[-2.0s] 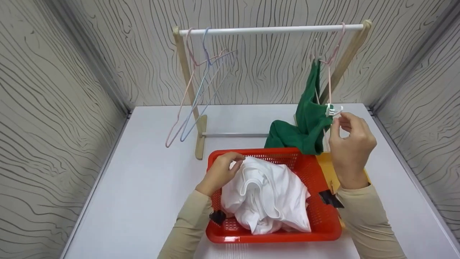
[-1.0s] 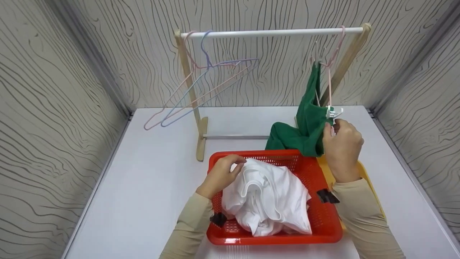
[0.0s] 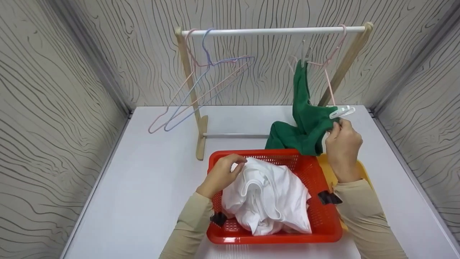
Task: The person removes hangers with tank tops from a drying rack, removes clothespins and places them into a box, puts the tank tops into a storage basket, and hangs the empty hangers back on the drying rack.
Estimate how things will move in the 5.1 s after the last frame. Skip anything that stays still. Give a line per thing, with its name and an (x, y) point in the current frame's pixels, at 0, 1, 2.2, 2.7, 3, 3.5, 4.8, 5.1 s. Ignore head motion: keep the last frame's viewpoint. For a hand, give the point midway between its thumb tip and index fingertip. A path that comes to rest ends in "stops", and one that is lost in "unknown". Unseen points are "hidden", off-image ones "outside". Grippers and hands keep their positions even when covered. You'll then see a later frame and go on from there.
pink wire hanger: (326, 70) (302, 69) (300, 68) (301, 69) (300, 69) (301, 70) (315, 72) (322, 76)
green tank top: (307, 124) (288, 120) (281, 121) (282, 121) (281, 122) (281, 123) (281, 122) (285, 122)
white clothespin: (342, 112) (323, 113) (320, 118) (321, 119) (320, 121) (323, 121) (336, 128) (342, 131)
gray clothespin: (304, 55) (275, 51) (274, 50) (273, 51) (273, 52) (274, 51) (284, 53) (291, 56)
left hand: (251, 170) (258, 172) (266, 182) (276, 212) (277, 196) (281, 163) (274, 140) (269, 138)
right hand: (341, 128) (323, 129) (318, 133) (318, 134) (317, 135) (318, 135) (328, 143) (333, 145)

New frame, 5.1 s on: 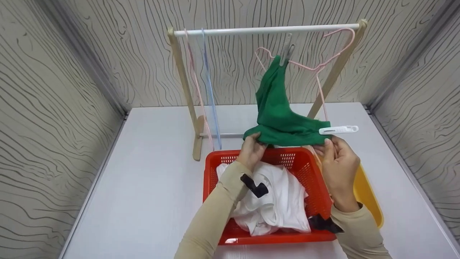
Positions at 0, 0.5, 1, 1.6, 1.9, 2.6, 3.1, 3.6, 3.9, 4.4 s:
pink wire hanger: (317, 75) (319, 81) (320, 88) (320, 88) (307, 96) (305, 100) (302, 99) (301, 101) (300, 101) (290, 106)
green tank top: (282, 121) (283, 122) (283, 126) (281, 124) (277, 141) (280, 149) (278, 151) (278, 153) (278, 152) (274, 163)
white clothespin: (339, 129) (339, 133) (338, 136) (340, 137) (332, 140) (329, 141) (327, 142) (328, 143) stops
gray clothespin: (286, 55) (292, 64) (294, 71) (292, 70) (282, 81) (280, 85) (276, 85) (274, 86) (274, 87) (258, 96)
left hand: (266, 137) (261, 133) (268, 128) (284, 140) (295, 169) (275, 166) (257, 164) (253, 162) (264, 157) (275, 176)
right hand: (329, 144) (332, 147) (332, 150) (334, 152) (329, 155) (328, 156) (327, 156) (327, 157) (330, 158) (327, 161)

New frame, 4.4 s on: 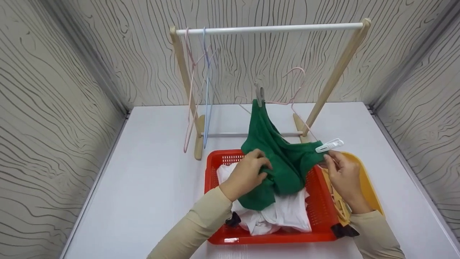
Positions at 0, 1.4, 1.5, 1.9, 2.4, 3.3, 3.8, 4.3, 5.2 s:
pink wire hanger: (292, 106) (286, 120) (287, 120) (286, 124) (284, 128) (273, 141) (272, 147) stops
green tank top: (275, 163) (274, 173) (274, 173) (272, 177) (269, 179) (266, 182) stops
white clothespin: (330, 146) (336, 151) (336, 151) (339, 154) (338, 155) (331, 163) (331, 165) (332, 163) (332, 155)
gray clothespin: (259, 96) (248, 113) (247, 114) (247, 119) (244, 122) (232, 139) (229, 147) stops
left hand: (276, 176) (272, 200) (272, 197) (266, 185) (250, 164) (236, 151) (234, 158) stops
right hand: (329, 161) (334, 167) (334, 168) (335, 168) (336, 169) (332, 178) (332, 179) (334, 177) (334, 160)

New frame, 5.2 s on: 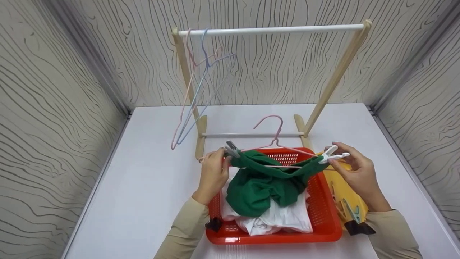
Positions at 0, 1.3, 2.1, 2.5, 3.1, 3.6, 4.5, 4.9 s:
white clothespin: (332, 155) (329, 156) (335, 156) (336, 159) (342, 167) (345, 173) (349, 185) (347, 188)
right hand: (335, 161) (334, 165) (340, 164) (341, 166) (346, 174) (347, 179) (351, 192) (352, 196)

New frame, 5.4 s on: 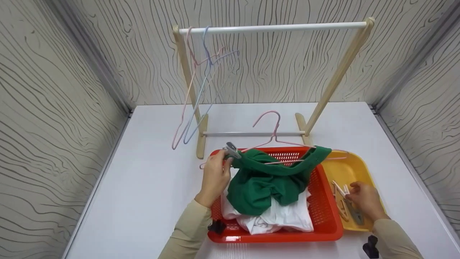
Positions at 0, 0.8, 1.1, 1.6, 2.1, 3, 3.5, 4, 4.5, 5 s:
pink wire hanger: (274, 142) (274, 142) (274, 141) (274, 141) (274, 141) (276, 141) (278, 143) (280, 144) stops
green tank top: (267, 182) (267, 182) (267, 182) (267, 182) (267, 182) (263, 183) (259, 185) stops
right hand: (354, 197) (347, 193) (341, 189) (327, 184) (311, 183) (279, 175) (262, 169) (251, 164) (244, 157) (241, 156)

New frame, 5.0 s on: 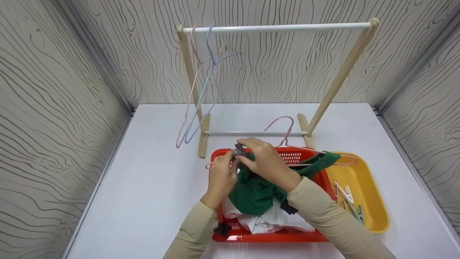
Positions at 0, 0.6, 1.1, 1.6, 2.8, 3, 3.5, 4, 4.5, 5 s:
pink wire hanger: (285, 146) (285, 147) (285, 146) (279, 143) (277, 141) stops
green tank top: (259, 188) (259, 189) (259, 188) (258, 188) (262, 185) (263, 184) (266, 182) stops
gray clothespin: (239, 151) (239, 153) (237, 153) (237, 157) (262, 162) (268, 164) (280, 165) (298, 167) (316, 166) (327, 168)
right hand: (243, 156) (241, 159) (240, 160) (240, 164) (263, 168) (269, 170) (281, 172) (300, 173) (317, 173) (329, 173)

